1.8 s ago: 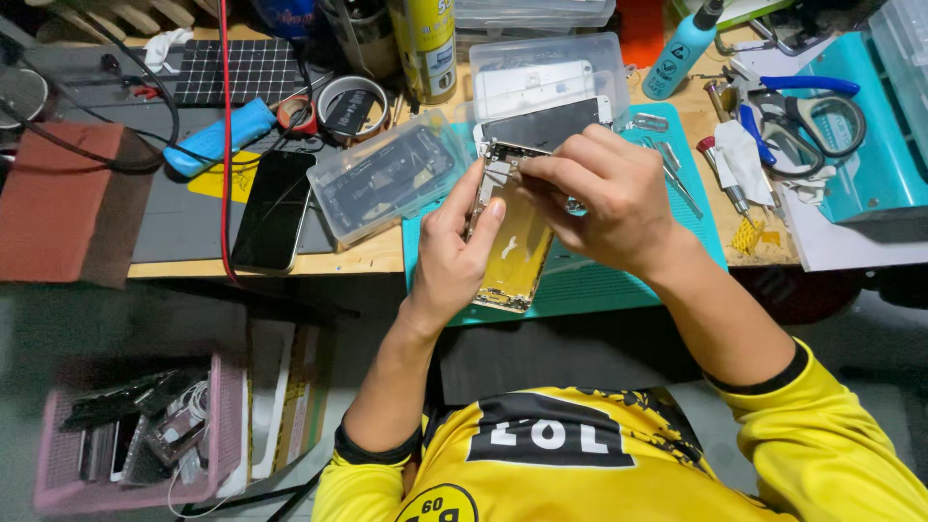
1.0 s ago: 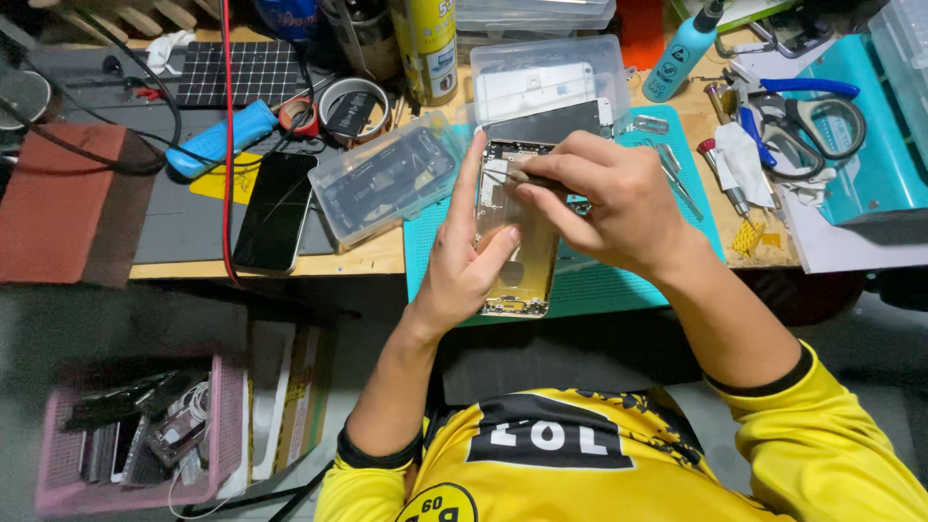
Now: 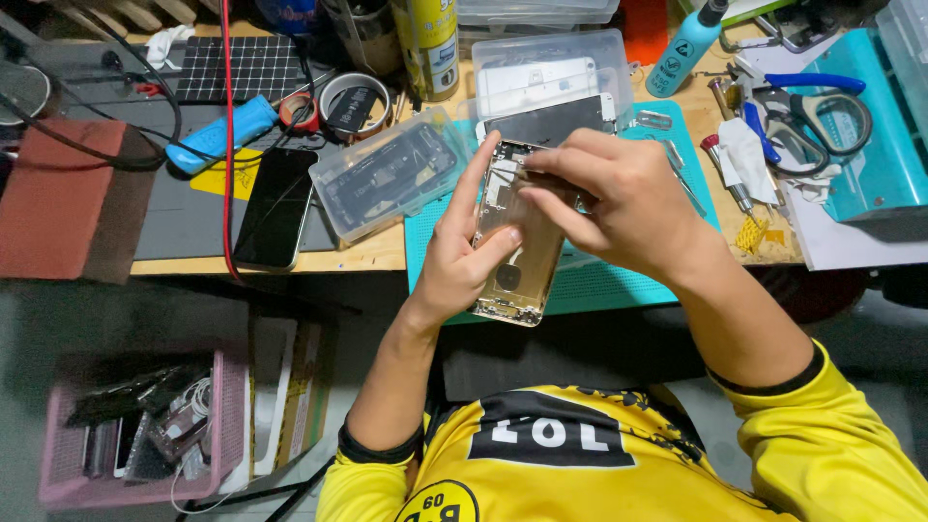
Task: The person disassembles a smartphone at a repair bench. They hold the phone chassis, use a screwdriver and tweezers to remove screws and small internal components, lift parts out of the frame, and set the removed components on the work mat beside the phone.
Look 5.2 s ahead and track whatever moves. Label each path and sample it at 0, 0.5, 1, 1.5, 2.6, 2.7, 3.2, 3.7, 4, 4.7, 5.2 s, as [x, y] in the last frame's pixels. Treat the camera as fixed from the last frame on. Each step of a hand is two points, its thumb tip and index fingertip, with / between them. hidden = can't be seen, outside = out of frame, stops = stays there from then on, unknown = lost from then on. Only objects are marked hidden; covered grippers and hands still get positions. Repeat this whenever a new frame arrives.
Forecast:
gold phone chassis: [519, 232] [521, 231] [510, 245] [485, 253] [482, 259] [482, 257] [503, 264] [512, 271] stops
metal precision screwdriver: [554, 183] [565, 182] [559, 228] [580, 232] [536, 246] [530, 248] [587, 228] [535, 254] [536, 258] [530, 256] [522, 256]
left hand: [516, 233]/[492, 137] [518, 231]/[490, 137] [508, 241]/[478, 169] [484, 253]/[454, 206] [482, 255]/[453, 216] [482, 254]/[452, 214] [500, 263]/[477, 215] [510, 269]/[489, 214] stops
right hand: [535, 192]/[529, 166] [564, 193]/[535, 172] [550, 235]/[537, 219] [578, 235]/[579, 229] [531, 248]/[534, 244] [524, 253]/[528, 250] [571, 227]/[576, 224] [529, 260]/[533, 250] [527, 262]/[541, 258] [523, 261]/[526, 253] [515, 258]/[520, 252]

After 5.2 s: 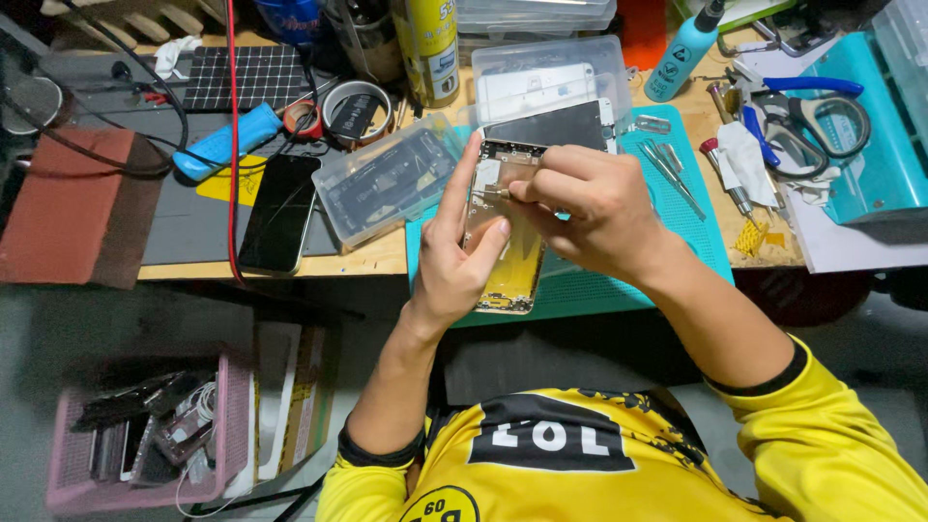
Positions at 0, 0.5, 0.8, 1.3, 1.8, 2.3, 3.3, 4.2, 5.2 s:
gold phone chassis: [505, 226] [505, 227] [504, 227] [507, 227] [508, 226] [509, 225] [510, 218] [502, 215] [471, 212]
metal precision screwdriver: [528, 197] [531, 199] [531, 202] [529, 197] [533, 198] [533, 195] [521, 184] [542, 183] [605, 181]
left hand: [498, 225]/[468, 135] [500, 222]/[470, 132] [493, 223]/[468, 134] [493, 228]/[469, 143] [495, 227]/[466, 142] [501, 222]/[472, 133] [503, 219]/[473, 129] [499, 210]/[461, 129] [460, 203]/[427, 146]
right hand: [516, 203]/[524, 190] [514, 205]/[512, 186] [512, 204]/[507, 182] [515, 201]/[508, 184] [518, 205]/[513, 184] [519, 202]/[514, 181] [524, 194]/[516, 174] [546, 195]/[547, 175] [587, 175]/[575, 172]

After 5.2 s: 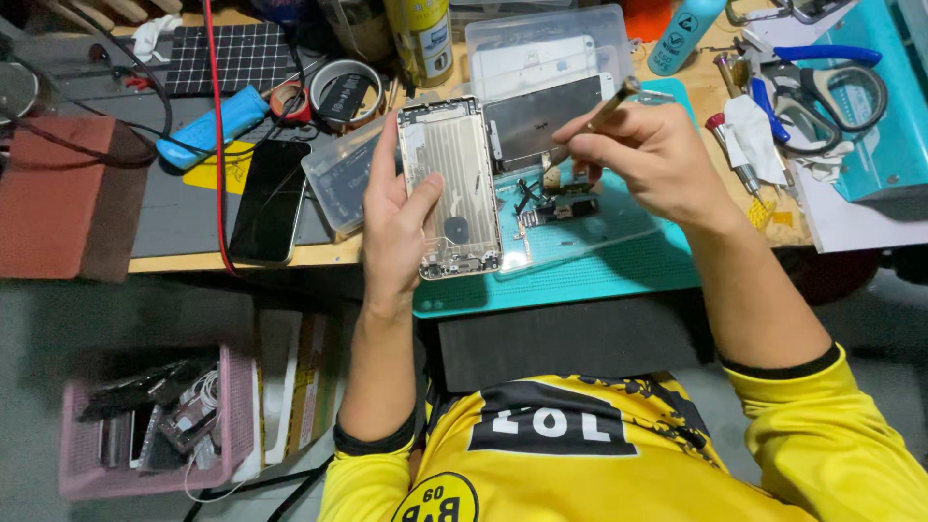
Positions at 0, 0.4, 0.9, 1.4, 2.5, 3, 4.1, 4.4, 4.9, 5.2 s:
gold phone chassis: [451, 188] [441, 178] [468, 174] [482, 183] [460, 164] [437, 167] [468, 164] [500, 150] [521, 145] [602, 118]
metal precision screwdriver: [592, 125] [555, 148] [670, 115] [608, 203] stops
metal tweezers: [677, 147] [677, 147] [664, 145] [656, 143] [513, 161] [578, 155] [585, 137] [619, 107] [651, 105] [733, 76]
left hand: [438, 178]/[399, 114] [422, 182]/[417, 125] [456, 190]/[468, 135] [483, 201]/[490, 140] [488, 184]/[478, 133] [459, 182]/[453, 141] [454, 176]/[465, 148] [391, 181]/[444, 153] [408, 179]/[440, 162] [467, 195]/[455, 147]
right hand: [579, 142]/[566, 140] [543, 168]/[548, 168] [652, 136]/[673, 132] [663, 158]/[675, 144] [533, 184]/[539, 169] [586, 166]/[594, 153] [561, 159]/[563, 164] [595, 126]/[591, 129] [622, 126]/[615, 115] [698, 92]/[692, 91]

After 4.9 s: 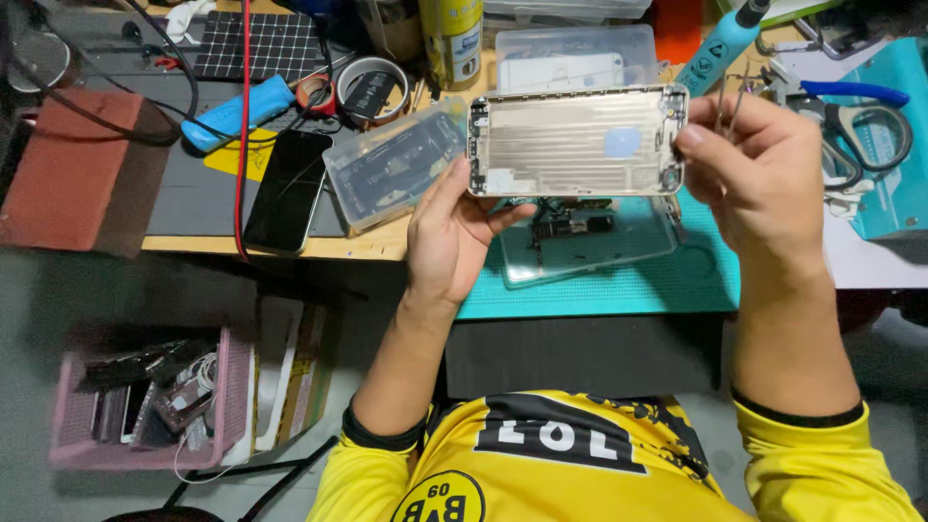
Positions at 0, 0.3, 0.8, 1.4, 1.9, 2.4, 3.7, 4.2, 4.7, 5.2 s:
gold phone chassis: [577, 142] [663, 123] [700, 105] [687, 142] [618, 192] [614, 197] [598, 204] [583, 207] [572, 220] [571, 221]
metal tweezers: [728, 110] [816, 89] [856, 78] [832, 92] [720, 130] [705, 134] [686, 149] [660, 156] [657, 158] [619, 99]
small flex cable component: [573, 204] [573, 204] [588, 198] [533, 146] [528, 146] [549, 196] [549, 196] [532, 198] [566, 215] [550, 215]
left hand: [455, 167]/[490, 152] [513, 189]/[505, 138] [553, 204]/[579, 176] [497, 156]/[506, 132] [497, 162]/[503, 139] [512, 194]/[512, 173] [527, 128]/[514, 118] [539, 217]/[535, 190] [560, 216]/[565, 202] [507, 150]/[500, 113]
right hand: [687, 132]/[680, 120] [770, 104]/[763, 102] [814, 91]/[806, 92] [793, 116]/[786, 119] [696, 154]/[696, 158] [688, 160]/[683, 155] [673, 168]/[668, 171] [649, 175]/[647, 183] [646, 170]/[666, 169] [601, 139]/[609, 86]

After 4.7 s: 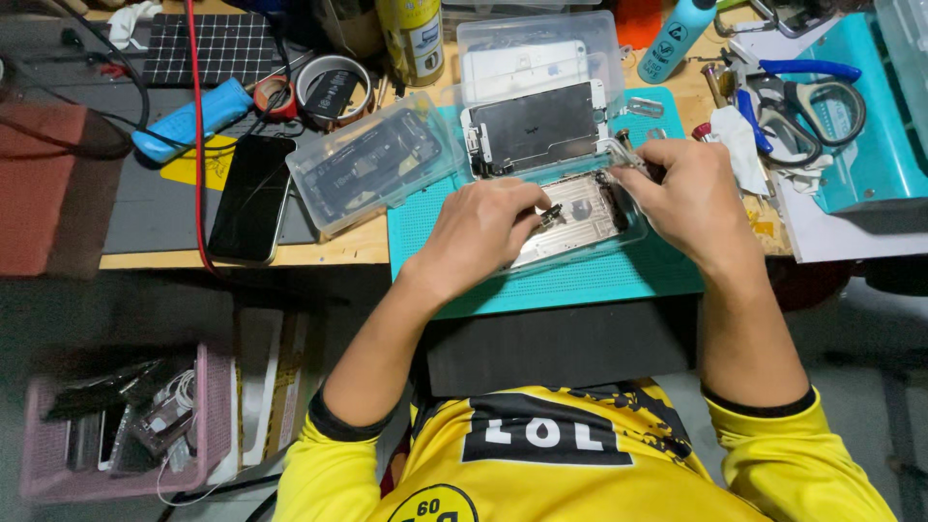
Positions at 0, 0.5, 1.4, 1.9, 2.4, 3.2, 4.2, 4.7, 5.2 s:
metal tweezers: [628, 157] [589, 101] [567, 84] [514, 158] [518, 158] [612, 149] [612, 134] [582, 164] [566, 205]
white phone screen assembly: [535, 128] [537, 127] [537, 125] [540, 116] [542, 117] [503, 65] [549, 181] [554, 199] [543, 219]
left hand: [539, 219]/[543, 205] [483, 157]/[474, 121] [471, 126]/[471, 97] [474, 120]/[472, 95] [480, 120]/[473, 100] [412, 82]/[412, 77] [489, 184]/[495, 171] [449, 178]/[467, 154] [448, 119]/[449, 85]
right hand: [619, 169]/[637, 167] [574, 141]/[579, 89] [556, 111]/[564, 71] [519, 172]/[514, 152] [517, 171]/[512, 148] [608, 180]/[611, 167] [593, 193]/[564, 157] [585, 234]/[558, 175] [577, 259]/[549, 206]

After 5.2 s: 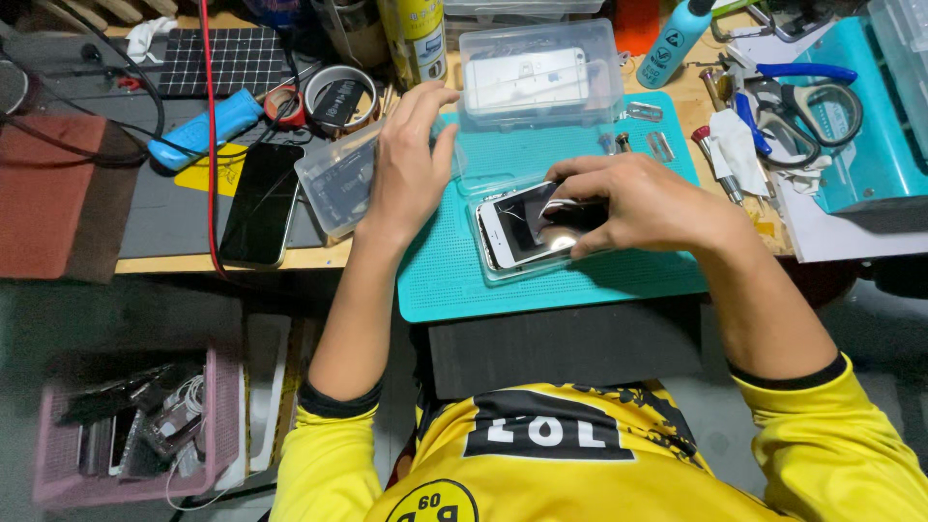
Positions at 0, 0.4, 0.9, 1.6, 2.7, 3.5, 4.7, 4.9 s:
metal tweezers: [568, 207] [565, 214] [701, 100] [611, 158] [592, 181] [588, 74] [588, 68] [630, 80]
white phone screen assembly: [545, 220] [546, 220] [556, 215] [556, 215] [563, 217] [419, 146] [366, 166] [366, 166]
clear hinged plastic box: [554, 222] [554, 222] [554, 222] [558, 215] [551, 212] [410, 148] [370, 164] [370, 164]
clear plastic box containing a white phone: [539, 75] [539, 75] [539, 75] [539, 75] [539, 75] [539, 75] [539, 79] [563, 97]
left hand: [453, 125]/[453, 92] [460, 110]/[465, 75] [483, 134]/[483, 89] [554, 257]/[535, 216] [556, 267]/[536, 224] [435, 195]/[400, 152] [533, 163]/[519, 76] [536, 172]/[528, 80]
right hand: [580, 261]/[552, 209] [566, 263]/[545, 215] [644, 104]/[650, 86] [588, 200]/[582, 157] [579, 234]/[561, 178] [559, 126]/[567, 42] [571, 155]/[579, 28] [594, 168]/[613, 37]

